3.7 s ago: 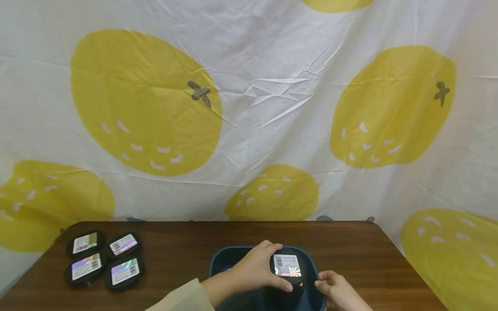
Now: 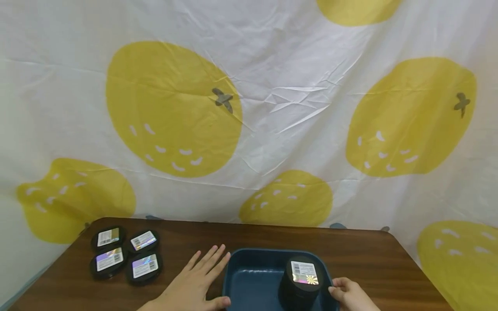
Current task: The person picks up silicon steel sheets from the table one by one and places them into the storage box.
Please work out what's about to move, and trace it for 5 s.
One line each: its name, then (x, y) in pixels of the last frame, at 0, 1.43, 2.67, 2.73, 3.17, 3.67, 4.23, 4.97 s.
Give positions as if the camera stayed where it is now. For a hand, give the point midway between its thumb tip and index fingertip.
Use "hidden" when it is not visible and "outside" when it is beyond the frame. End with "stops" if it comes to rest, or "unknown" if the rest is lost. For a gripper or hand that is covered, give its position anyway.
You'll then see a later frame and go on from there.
black round silicon steel sheet with label: (109, 261) (109, 261) hidden hidden (109, 260) (108, 263) (110, 259) (146, 254)
left hand: (229, 267) (151, 264) unknown

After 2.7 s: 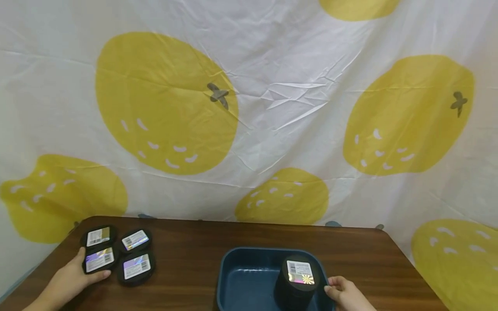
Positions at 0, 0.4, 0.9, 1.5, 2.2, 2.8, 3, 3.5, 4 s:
black round silicon steel sheet with label: hidden (99, 261) (98, 264) (100, 260) (137, 255) (159, 255) (168, 257) (186, 260) (211, 261)

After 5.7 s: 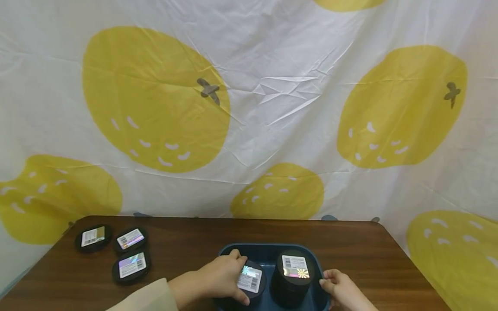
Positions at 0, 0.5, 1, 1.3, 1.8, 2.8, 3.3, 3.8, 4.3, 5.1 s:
black round silicon steel sheet with label: (248, 279) (250, 288) (249, 292) stops
left hand: (245, 271) (245, 280) (240, 287) (241, 286) (243, 282) unknown

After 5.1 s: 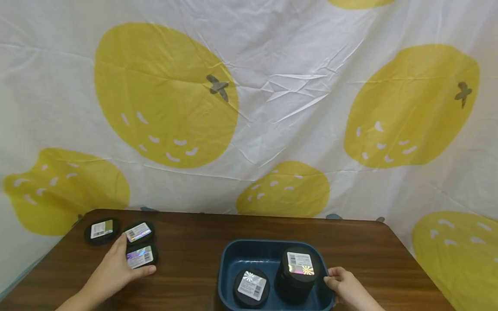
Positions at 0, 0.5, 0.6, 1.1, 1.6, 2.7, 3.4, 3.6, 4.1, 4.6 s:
black round silicon steel sheet with label: (141, 257) (140, 258) (141, 258) (141, 257) (141, 257) (144, 259) (166, 256) (176, 256) (189, 253) (208, 246)
left hand: (145, 242) (145, 250) (144, 251) (143, 251) (142, 251) (147, 252) (171, 250) (180, 249) (192, 244) (210, 239)

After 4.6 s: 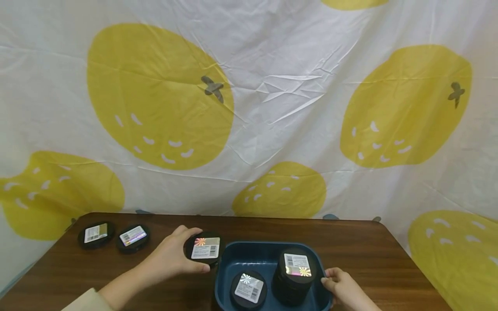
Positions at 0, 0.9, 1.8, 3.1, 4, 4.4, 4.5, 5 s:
black round silicon steel sheet with label: (205, 249) (242, 261) (250, 280) stops
left hand: (206, 241) (240, 253) (247, 271) (250, 270) (226, 261) (211, 259) (207, 257) (187, 257)

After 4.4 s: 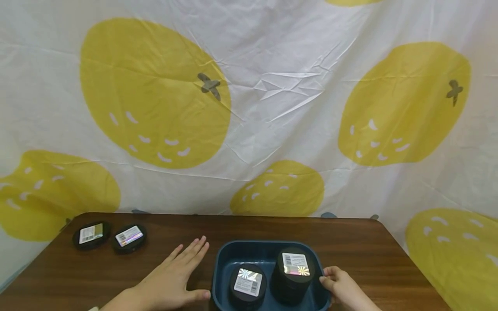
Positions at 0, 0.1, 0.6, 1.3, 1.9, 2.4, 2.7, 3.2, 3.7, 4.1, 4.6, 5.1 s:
left hand: (209, 259) (205, 257) (184, 257) (153, 250) (127, 245) (108, 238) (98, 233) (89, 228) (96, 228) (99, 230) (98, 235) (96, 240)

